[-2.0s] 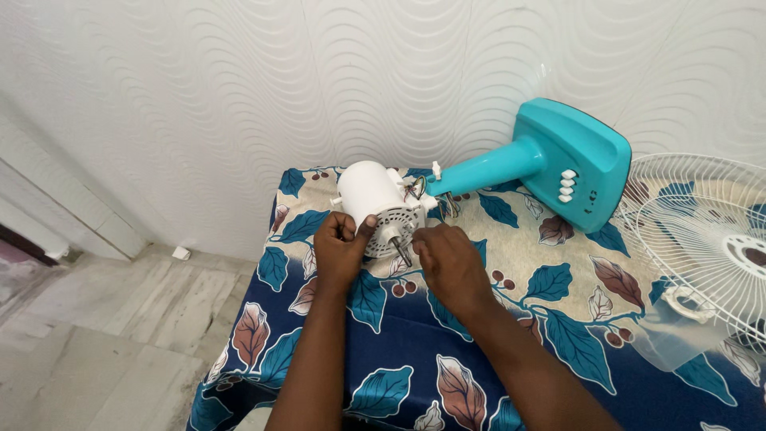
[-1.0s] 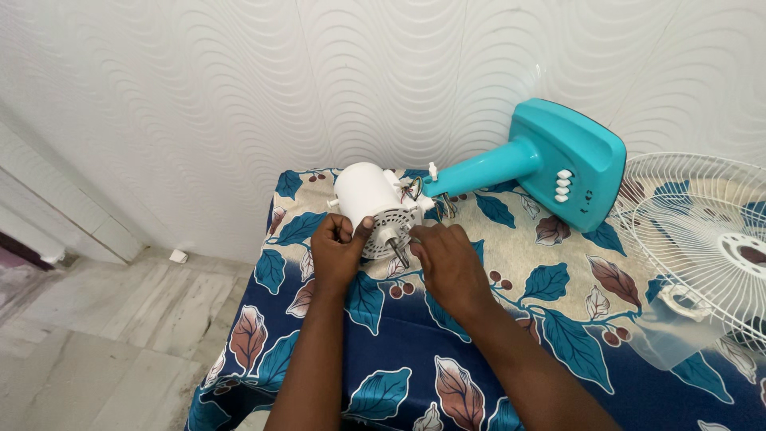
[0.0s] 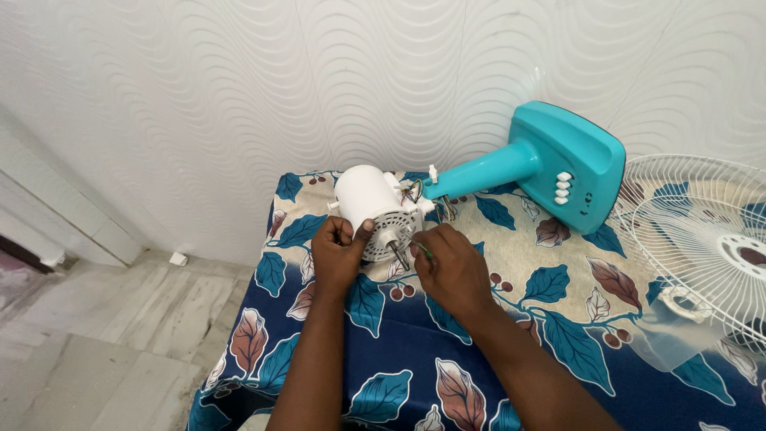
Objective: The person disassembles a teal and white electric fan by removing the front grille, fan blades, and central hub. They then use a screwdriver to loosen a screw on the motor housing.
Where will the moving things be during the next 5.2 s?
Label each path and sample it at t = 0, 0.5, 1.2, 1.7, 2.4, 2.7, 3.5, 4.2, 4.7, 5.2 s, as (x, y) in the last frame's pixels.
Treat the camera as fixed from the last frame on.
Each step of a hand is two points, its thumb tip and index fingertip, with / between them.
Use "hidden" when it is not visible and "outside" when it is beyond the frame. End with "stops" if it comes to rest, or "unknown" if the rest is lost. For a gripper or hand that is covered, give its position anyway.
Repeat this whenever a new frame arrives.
green-handled screwdriver: (424, 250) (428, 256) (415, 248) (426, 267) (422, 266) (422, 265) (424, 265) (428, 264) (428, 263) (431, 271)
right hand: (418, 255)/(417, 239) (416, 249)/(419, 244) (418, 252)/(413, 245) (417, 247)/(411, 251) (416, 246)/(408, 253) (417, 245)/(406, 251) (416, 246)/(408, 252) (419, 243)/(410, 252) (419, 243)/(409, 251) (407, 249)/(418, 245)

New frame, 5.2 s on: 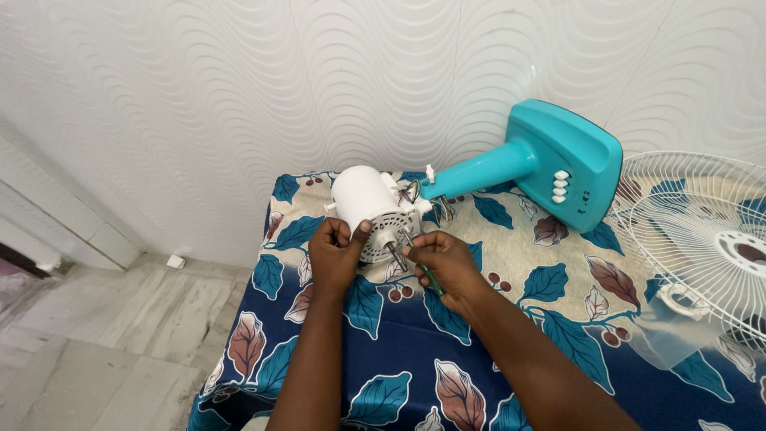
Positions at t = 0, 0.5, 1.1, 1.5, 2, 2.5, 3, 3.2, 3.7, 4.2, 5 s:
right hand: (403, 250)/(414, 246) (406, 238)/(410, 246) (397, 235)/(405, 239) stops

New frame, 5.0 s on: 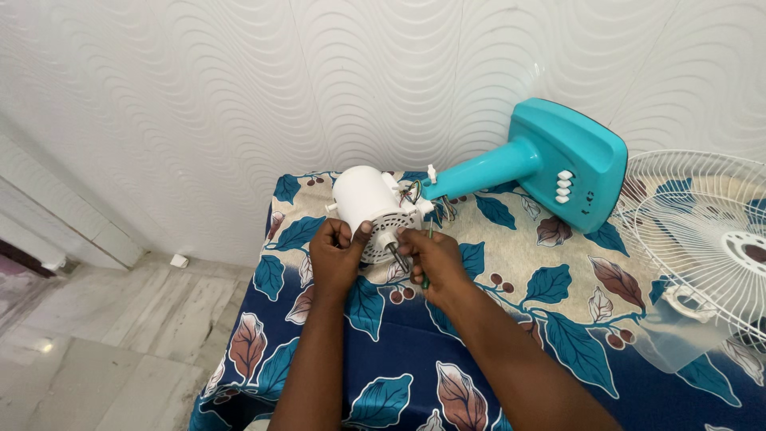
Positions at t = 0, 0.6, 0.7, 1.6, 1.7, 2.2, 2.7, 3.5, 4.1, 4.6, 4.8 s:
green-handled screwdriver: (427, 263) (430, 263) (434, 266) (411, 238) (406, 243) (411, 263) (411, 255) (410, 256) (408, 259) stops
right hand: (401, 235)/(406, 242) (405, 244)/(405, 249) (407, 250)/(409, 254) (399, 239)/(394, 235) (391, 246)/(391, 232) (400, 238)/(393, 234) (390, 257)/(393, 244) (392, 253)/(403, 245) (391, 253)/(400, 247) stops

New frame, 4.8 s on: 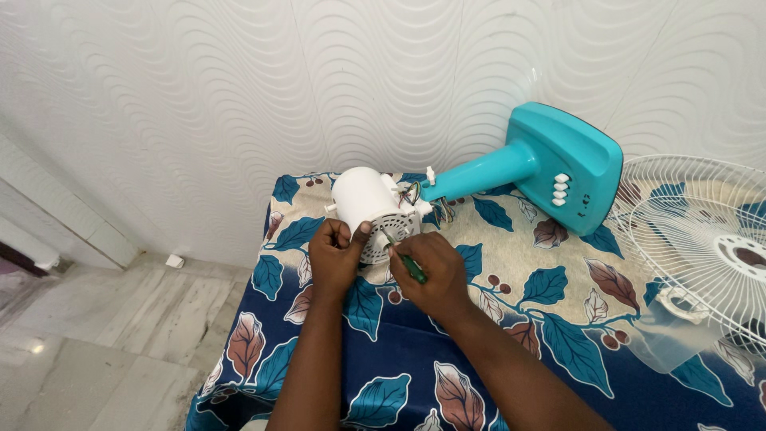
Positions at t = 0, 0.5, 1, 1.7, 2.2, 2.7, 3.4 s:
right hand: (391, 253)/(398, 251) (394, 267)/(386, 254) (387, 251)/(409, 256) (389, 253)/(397, 248) (391, 247)/(409, 251) (396, 267)/(383, 257) (391, 262)/(394, 258)

